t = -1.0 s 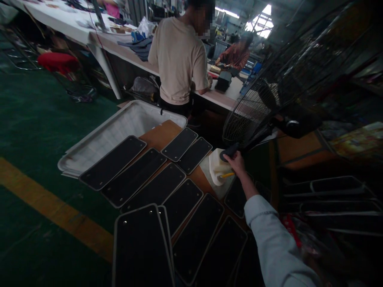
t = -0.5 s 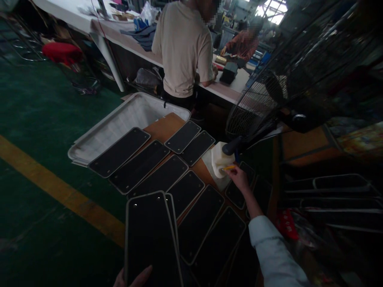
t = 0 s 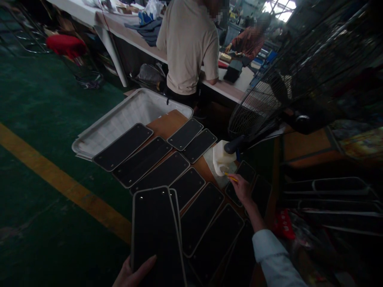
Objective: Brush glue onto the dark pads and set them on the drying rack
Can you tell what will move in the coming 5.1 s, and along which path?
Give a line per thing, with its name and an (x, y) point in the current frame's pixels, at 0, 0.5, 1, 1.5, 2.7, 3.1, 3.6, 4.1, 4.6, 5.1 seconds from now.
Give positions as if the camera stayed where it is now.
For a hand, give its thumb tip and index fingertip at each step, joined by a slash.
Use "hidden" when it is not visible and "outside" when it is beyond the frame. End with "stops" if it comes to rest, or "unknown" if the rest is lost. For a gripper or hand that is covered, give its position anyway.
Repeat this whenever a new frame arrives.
yellow-handled glue brush: (232, 178) (233, 182) (237, 176) (238, 181) (213, 190) (197, 190) (190, 187) (190, 245) (190, 189) (191, 235)
dark pad with pale trim: (153, 234) (157, 241) (158, 241) (161, 238) (179, 211) (178, 211) stops
right hand: (230, 178)/(228, 176) (231, 183)/(229, 179) (238, 176)/(239, 174) (244, 183)/(245, 185) (217, 192)/(217, 189) (196, 195)/(193, 191) (188, 193)/(186, 189) (192, 248)/(187, 244) (190, 197)/(186, 193) (192, 241)/(186, 237)

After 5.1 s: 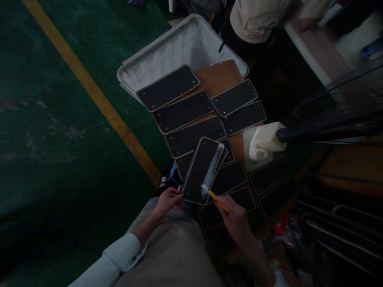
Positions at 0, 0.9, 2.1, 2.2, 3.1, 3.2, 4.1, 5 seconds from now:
yellow-handled glue brush: (215, 199) (208, 188) (202, 166) (196, 182) (205, 177) (211, 175) (223, 180) (234, 183)
right hand: (217, 205)/(213, 199) (210, 197)/(205, 191) (203, 173)/(199, 168) (198, 190)/(194, 186) (209, 180)/(205, 176) (212, 181)/(208, 177) (222, 188)/(221, 181) (235, 193)/(236, 186)

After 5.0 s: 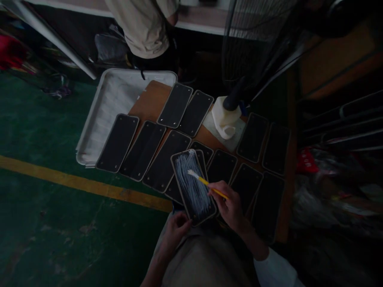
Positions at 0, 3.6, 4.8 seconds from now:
yellow-handled glue brush: (208, 184) (205, 224) (200, 243)
dark pad with pale trim: (201, 165) (193, 188) (192, 187)
left hand: (193, 219)/(188, 224) (182, 227)/(182, 227) (183, 219)/(181, 222)
right hand: (215, 192)/(210, 187) (207, 233)/(204, 223) (202, 246)/(198, 240)

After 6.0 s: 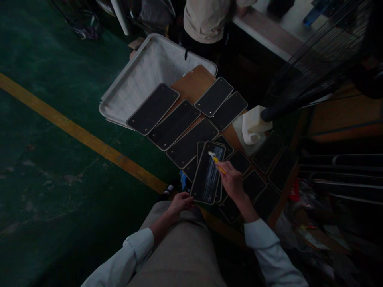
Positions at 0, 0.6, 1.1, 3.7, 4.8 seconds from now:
yellow-handled glue brush: (217, 163) (205, 205) (204, 181) hidden hidden
dark pad with pale trim: (208, 172) (209, 172) (208, 172) outside outside
left hand: (196, 196)/(193, 198) (195, 197)/(192, 198) (195, 198)/(192, 197) outside unknown
right hand: (218, 169)/(215, 165) (206, 207)/(201, 203) (205, 188)/(201, 184) unknown

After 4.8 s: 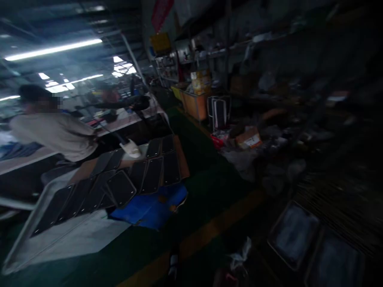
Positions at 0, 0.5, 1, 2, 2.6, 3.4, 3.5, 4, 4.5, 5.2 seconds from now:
yellow-handled glue brush: hidden hidden (104, 173) (110, 176) (111, 175) (102, 172) (103, 171) (113, 193) (102, 175) (97, 175)
dark pad with pale trim: (121, 188) (121, 188) (133, 191) (134, 191) (134, 189) stops

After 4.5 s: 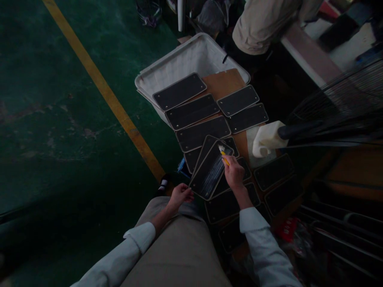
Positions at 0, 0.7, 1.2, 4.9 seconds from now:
yellow-handled glue brush: (225, 157) (224, 156) (201, 198) hidden
dark pad with pale trim: (211, 170) (211, 170) (211, 170) outside
right hand: (224, 162)/(222, 158) (224, 161)/(221, 157) (204, 199)/(200, 195) unknown

